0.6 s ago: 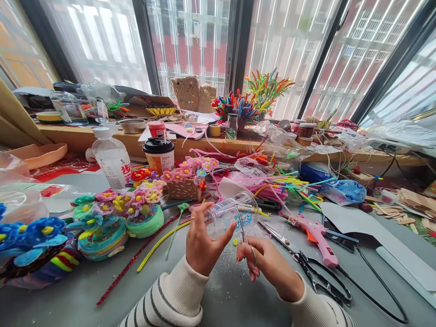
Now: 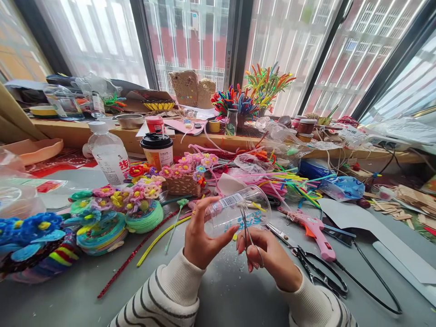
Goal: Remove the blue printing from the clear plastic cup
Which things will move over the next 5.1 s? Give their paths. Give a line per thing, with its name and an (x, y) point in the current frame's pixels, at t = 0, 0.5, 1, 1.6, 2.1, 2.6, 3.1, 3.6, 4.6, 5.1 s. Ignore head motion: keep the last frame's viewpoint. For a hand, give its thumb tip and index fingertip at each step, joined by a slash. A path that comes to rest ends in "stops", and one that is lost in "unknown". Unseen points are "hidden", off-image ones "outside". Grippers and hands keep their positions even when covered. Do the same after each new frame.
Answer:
left hand: (232, 226)/(218, 202) (230, 226)/(215, 202) (229, 223)/(214, 201) (227, 224)/(215, 199) (229, 226)/(219, 201) (227, 224)/(216, 199) (229, 228)/(220, 200) (228, 226)/(218, 197) (219, 214)/(215, 196) (216, 216)/(213, 197)
right hand: (249, 250)/(244, 256) (248, 246)/(244, 258) (240, 246)/(242, 258) (244, 251)/(244, 263) (250, 251)/(247, 264) (242, 246)/(247, 259) (251, 250)/(245, 267) (242, 245)/(245, 259) (238, 247)/(242, 263) (240, 251)/(240, 267)

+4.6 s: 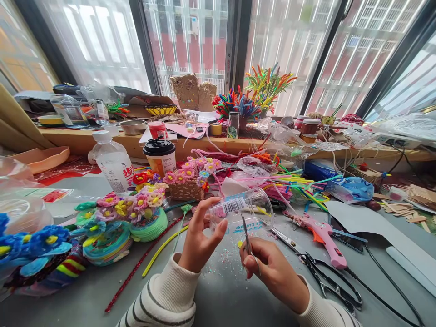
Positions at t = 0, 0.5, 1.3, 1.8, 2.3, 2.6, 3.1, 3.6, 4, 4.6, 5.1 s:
right hand: (245, 258)/(250, 273) (248, 263)/(248, 278) (246, 257)/(249, 277) (244, 256)/(249, 272) (247, 266)/(250, 281) (252, 269)/(250, 278) (246, 259)/(248, 273) (244, 259)/(247, 273) (249, 264)/(246, 274) (256, 266)/(244, 279) (258, 263)/(247, 281)

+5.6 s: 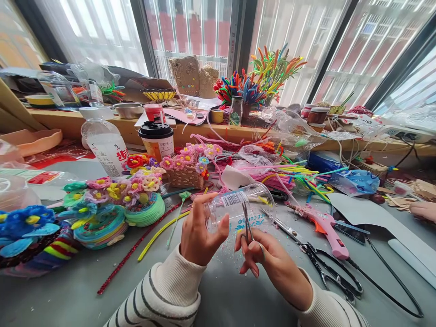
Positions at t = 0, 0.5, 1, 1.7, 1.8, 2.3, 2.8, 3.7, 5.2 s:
left hand: (225, 214)/(215, 197) (223, 215)/(214, 197) (221, 215)/(214, 197) (221, 216)/(220, 197) (221, 218)/(220, 197) (221, 218)/(221, 197) (220, 220)/(222, 199) (221, 222)/(219, 198) (223, 217)/(218, 193)
right hand: (252, 241)/(242, 254) (247, 241)/(240, 251) (246, 239)/(243, 258) (251, 251)/(246, 266) (253, 251)/(247, 267) (248, 241)/(247, 264) (255, 247)/(249, 264) (250, 247)/(249, 268) (252, 243)/(253, 261)

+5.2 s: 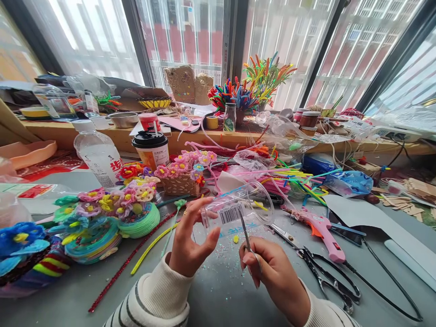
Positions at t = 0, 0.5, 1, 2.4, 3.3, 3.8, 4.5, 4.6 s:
left hand: (216, 227)/(211, 202) (216, 227)/(213, 203) (217, 225)/(214, 201) (223, 220)/(216, 203) (223, 223)/(217, 202) stops
right hand: (244, 254)/(248, 272) (252, 260)/(245, 273) (246, 250)/(245, 267) (243, 247)/(245, 259) (249, 254)/(244, 262) (244, 250)/(244, 262) stops

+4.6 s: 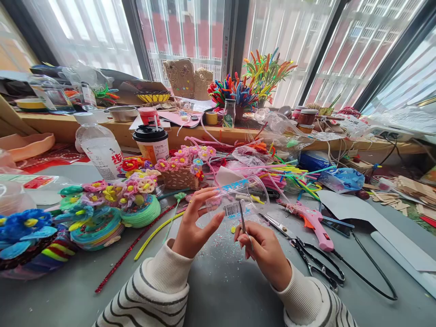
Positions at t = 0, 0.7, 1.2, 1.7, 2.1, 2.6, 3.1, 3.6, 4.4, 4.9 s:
left hand: (222, 214)/(218, 195) (222, 216)/(219, 196) (219, 211)/(211, 183) (219, 205)/(212, 190) (219, 206)/(212, 191) (217, 206)/(210, 191) (217, 204)/(211, 191) (218, 202)/(211, 194) stops
right hand: (239, 233)/(242, 247) (245, 235)/(243, 248) (241, 234)/(242, 246) (238, 242)/(241, 248) (239, 240)/(243, 248) (237, 238)/(243, 248) (238, 237)/(241, 249) (235, 241)/(241, 251) (239, 243)/(238, 252) (235, 236)/(241, 252)

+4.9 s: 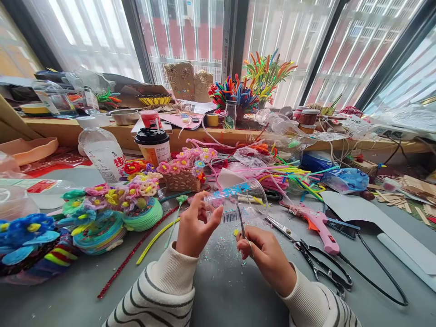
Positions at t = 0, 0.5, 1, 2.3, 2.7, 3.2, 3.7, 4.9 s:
left hand: (222, 207)/(212, 198) (221, 207)/(211, 196) (222, 212)/(212, 195) (222, 213)/(212, 195) (222, 213)/(212, 195) (223, 214)/(212, 195) stops
right hand: (239, 240)/(245, 256) (239, 242)/(246, 256) (244, 250)/(243, 258) (248, 247)/(245, 254) (243, 241)/(246, 252) (248, 247)/(248, 254) (244, 242)/(248, 251) (245, 243)/(251, 255)

